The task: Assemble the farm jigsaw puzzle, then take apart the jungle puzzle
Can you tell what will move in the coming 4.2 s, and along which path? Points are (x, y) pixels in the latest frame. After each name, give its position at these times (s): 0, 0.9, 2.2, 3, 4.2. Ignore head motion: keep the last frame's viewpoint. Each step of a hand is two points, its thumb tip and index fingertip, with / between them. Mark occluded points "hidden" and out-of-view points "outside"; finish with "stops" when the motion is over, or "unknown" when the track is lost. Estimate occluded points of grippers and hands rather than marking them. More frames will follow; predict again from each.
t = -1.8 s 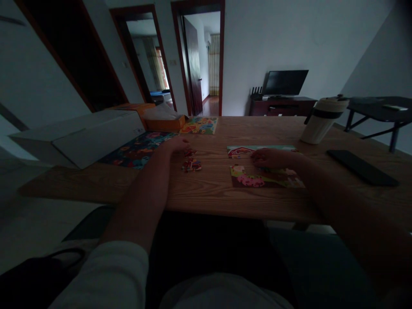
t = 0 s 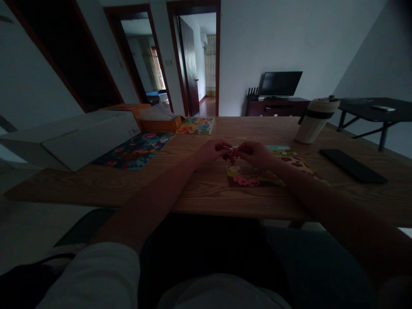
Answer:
reddish puzzle piece: (233, 154) (247, 152) (245, 155) (245, 157) (243, 158)
left hand: (230, 152)/(232, 149) (223, 157)/(226, 157) stops
right hand: (237, 154)/(236, 155) (250, 149)/(248, 150) (243, 156)/(244, 154) (244, 162)/(243, 161) (249, 165)/(243, 158)

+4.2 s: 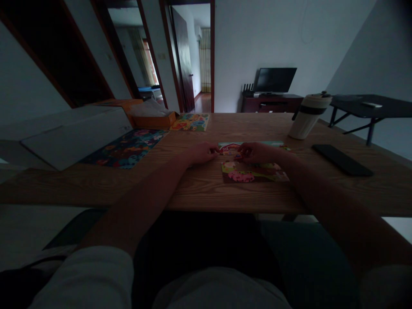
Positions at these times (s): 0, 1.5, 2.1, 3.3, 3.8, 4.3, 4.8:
reddish puzzle piece: (238, 154) (229, 153) (245, 147) (244, 153) (237, 158) hidden hidden
left hand: (218, 155)/(221, 154) (224, 156)/(227, 152) (223, 155)/(226, 150) (220, 155)/(223, 153) (196, 134)/(197, 132) (190, 169)/(187, 162) (190, 165)/(191, 159)
right hand: (245, 161)/(238, 155) (233, 160)/(225, 154) (243, 149)/(242, 149) (241, 157)/(238, 155) (241, 162)/(236, 160) stops

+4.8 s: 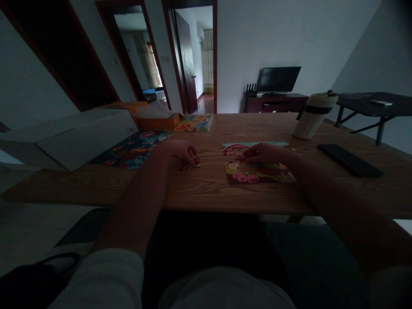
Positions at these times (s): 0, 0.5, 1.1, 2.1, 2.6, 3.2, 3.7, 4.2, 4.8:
dark red and purple puzzle piece: (196, 160) (205, 147) (224, 152) (231, 158) (233, 157) hidden hidden hidden hidden
left hand: (195, 166)/(195, 160) (207, 154)/(206, 148) (229, 148)/(228, 147) (232, 162)/(234, 158) (235, 161)/(238, 160) (239, 167)/(244, 162) (240, 174)/(238, 165) (239, 173)/(242, 161) (243, 185)/(244, 164)

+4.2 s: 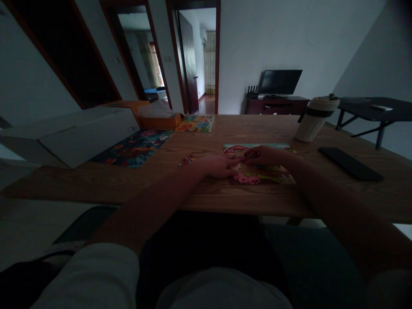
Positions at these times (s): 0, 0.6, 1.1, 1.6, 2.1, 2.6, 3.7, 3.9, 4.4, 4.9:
farm jigsaw puzzle: (263, 166) (263, 166) (263, 163) (261, 163) (253, 166) stops
red, white and blue puzzle piece: (186, 161) (186, 161) (190, 160) (193, 158) (196, 156) (199, 153) (217, 141) (221, 145) (226, 153) (225, 156)
left hand: (239, 174)/(243, 163) (243, 186)/(245, 165) (196, 167)/(193, 158) (200, 167)/(201, 158) (200, 165)/(204, 152) (197, 160)/(204, 148) (220, 146)/(221, 136) (223, 148)/(221, 144) (225, 151)/(226, 146) (221, 155)/(225, 154)
right hand: (244, 164)/(244, 164) (245, 158)/(242, 156) (268, 144)/(269, 143) (277, 144)/(279, 147) (269, 148)/(270, 147) (269, 148)/(269, 147) (248, 149)/(247, 144) (239, 154)/(236, 150) (235, 155)/(229, 151) (235, 159)/(229, 159)

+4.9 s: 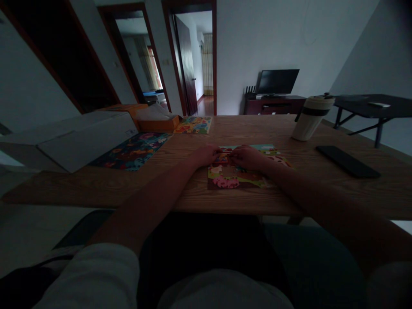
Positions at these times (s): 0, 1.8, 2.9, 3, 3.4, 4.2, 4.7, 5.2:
yellow-green puzzle piece: hidden (194, 161) (223, 156) (224, 156) (227, 162) (231, 159) (226, 170) (226, 171)
left hand: (220, 156)/(223, 155) (192, 167)/(190, 159) (219, 154)/(223, 150) (220, 153)/(223, 149) (223, 158)/(223, 158) (228, 156)/(227, 149) (229, 165)/(234, 161) (227, 165)/(233, 165)
right hand: (233, 160)/(228, 160) (230, 166)/(225, 163) (250, 141)/(250, 143) (249, 142)/(250, 144) (240, 152)/(240, 154) (236, 156)/(238, 161) stops

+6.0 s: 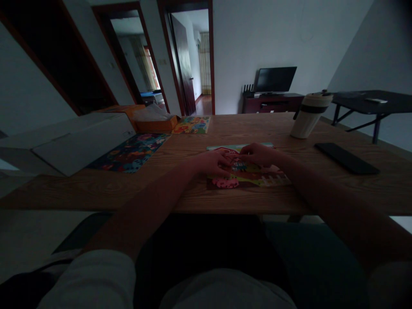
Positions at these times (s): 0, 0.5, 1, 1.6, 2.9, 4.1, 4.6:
farm jigsaw puzzle: (248, 166) (248, 166) (248, 166) (251, 164) (242, 147) (232, 139) (233, 138)
left hand: (229, 176)/(233, 172) (231, 175)/(233, 175) (215, 166)/(215, 166) (215, 147)/(215, 146) unknown
right hand: (237, 158)/(240, 161) (238, 158)/(240, 162) (234, 163)/(235, 164) (209, 193)/(209, 188) (254, 172)/(244, 152) (240, 161)/(239, 163) (238, 161)/(239, 164)

